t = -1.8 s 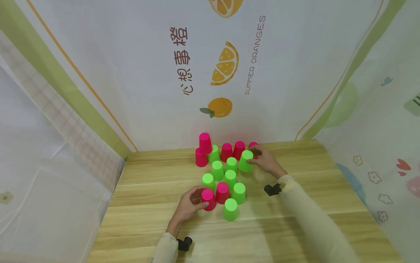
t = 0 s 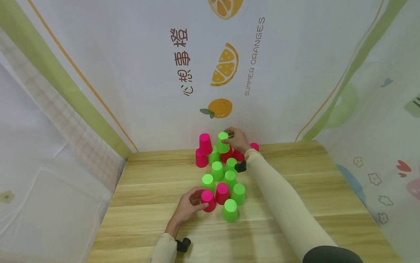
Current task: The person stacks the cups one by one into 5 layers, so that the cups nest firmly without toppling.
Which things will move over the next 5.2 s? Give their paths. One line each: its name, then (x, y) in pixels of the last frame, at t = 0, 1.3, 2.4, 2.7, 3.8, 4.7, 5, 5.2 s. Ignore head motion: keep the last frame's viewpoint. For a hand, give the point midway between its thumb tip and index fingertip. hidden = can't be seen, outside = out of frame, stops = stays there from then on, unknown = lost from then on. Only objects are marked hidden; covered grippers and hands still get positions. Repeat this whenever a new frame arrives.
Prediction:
pink plastic cup: (208, 201) (206, 199) (201, 185) (204, 180) (226, 157) (239, 147) stops
left hand: (205, 197) (203, 195) (197, 180) (199, 175) (223, 151) (236, 141) (237, 139) (237, 138)
right hand: (219, 137) (237, 148) (247, 176) (248, 179) (247, 187) stops

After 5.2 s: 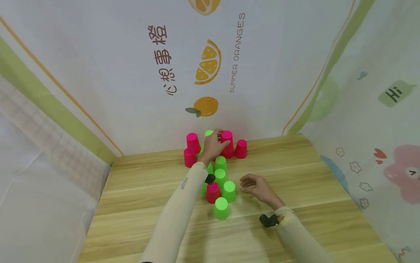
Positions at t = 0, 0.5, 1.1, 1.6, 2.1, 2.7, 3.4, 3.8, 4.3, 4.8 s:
green plastic cup: (229, 191) (229, 191) (229, 191) (229, 191) (229, 191) (228, 191) (229, 190) (235, 181) (238, 160) (239, 145)
left hand: (224, 136) (223, 135) (221, 135) (220, 133) (220, 133) (215, 134) (195, 162) (198, 182) (206, 195) (210, 203)
right hand: (238, 186) (237, 186) (237, 187) (236, 186) (233, 187) (227, 189) (227, 188) (233, 177) (237, 156) (238, 141)

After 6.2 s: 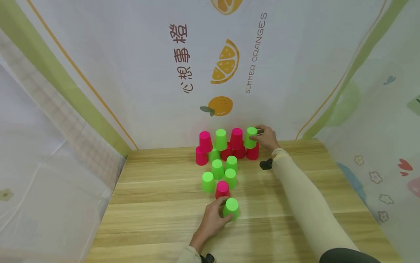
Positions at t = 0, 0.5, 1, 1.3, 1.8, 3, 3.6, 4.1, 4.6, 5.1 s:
green plastic cup: (231, 209) (233, 209) (232, 203) (221, 188) (216, 168) (210, 127) stops
left hand: (229, 208) (231, 208) (229, 200) (219, 185) (212, 165) (207, 122) (206, 121) (207, 122) (206, 123) (201, 128)
right hand: (250, 133) (250, 133) (255, 133) (257, 137) (250, 150) (230, 174) (229, 175) stops

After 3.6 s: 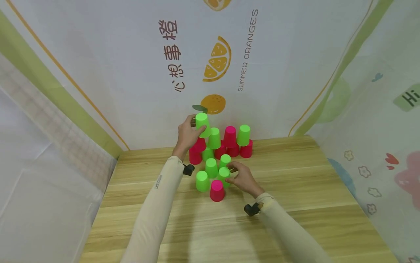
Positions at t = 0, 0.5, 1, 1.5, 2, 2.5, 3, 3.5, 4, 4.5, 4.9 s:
green plastic cup: (224, 177) (224, 177) (224, 177) (224, 177) (225, 174) (225, 167) (225, 159) (225, 145) (225, 132) (222, 125) (223, 124)
left hand: (199, 120) (200, 121) (199, 122) (194, 127) (191, 153) (200, 174) (207, 188) (210, 191) stops
right hand: (223, 174) (221, 174) (221, 174) (221, 173) (223, 169) (223, 162) (223, 153) (223, 139) (222, 126) (220, 119) (221, 118)

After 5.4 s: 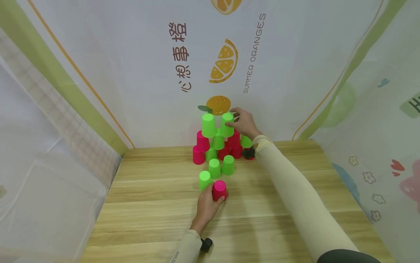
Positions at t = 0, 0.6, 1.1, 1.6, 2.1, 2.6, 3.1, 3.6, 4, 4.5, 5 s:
pink plastic cup: (220, 191) (222, 189) (226, 180) (229, 162) (237, 145) (241, 133) (244, 128) (245, 126) (245, 125) (245, 122) (245, 121)
left hand: (216, 191) (218, 188) (223, 179) (226, 162) (234, 144) (239, 132) (240, 126) stops
right hand: (225, 118) (236, 126) (240, 149) (241, 164) (239, 172) (238, 174) (237, 176) stops

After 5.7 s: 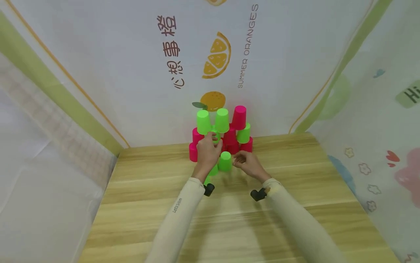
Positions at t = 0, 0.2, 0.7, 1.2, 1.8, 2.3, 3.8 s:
green plastic cup: (225, 161) (225, 161) (225, 162) (225, 162) (226, 158) (228, 150) (232, 104)
left hand: (216, 137) (203, 147) (197, 166) (199, 175) (198, 176) stops
right hand: (230, 161) (229, 157) (222, 157) (221, 157) (223, 152) (226, 144) (230, 96)

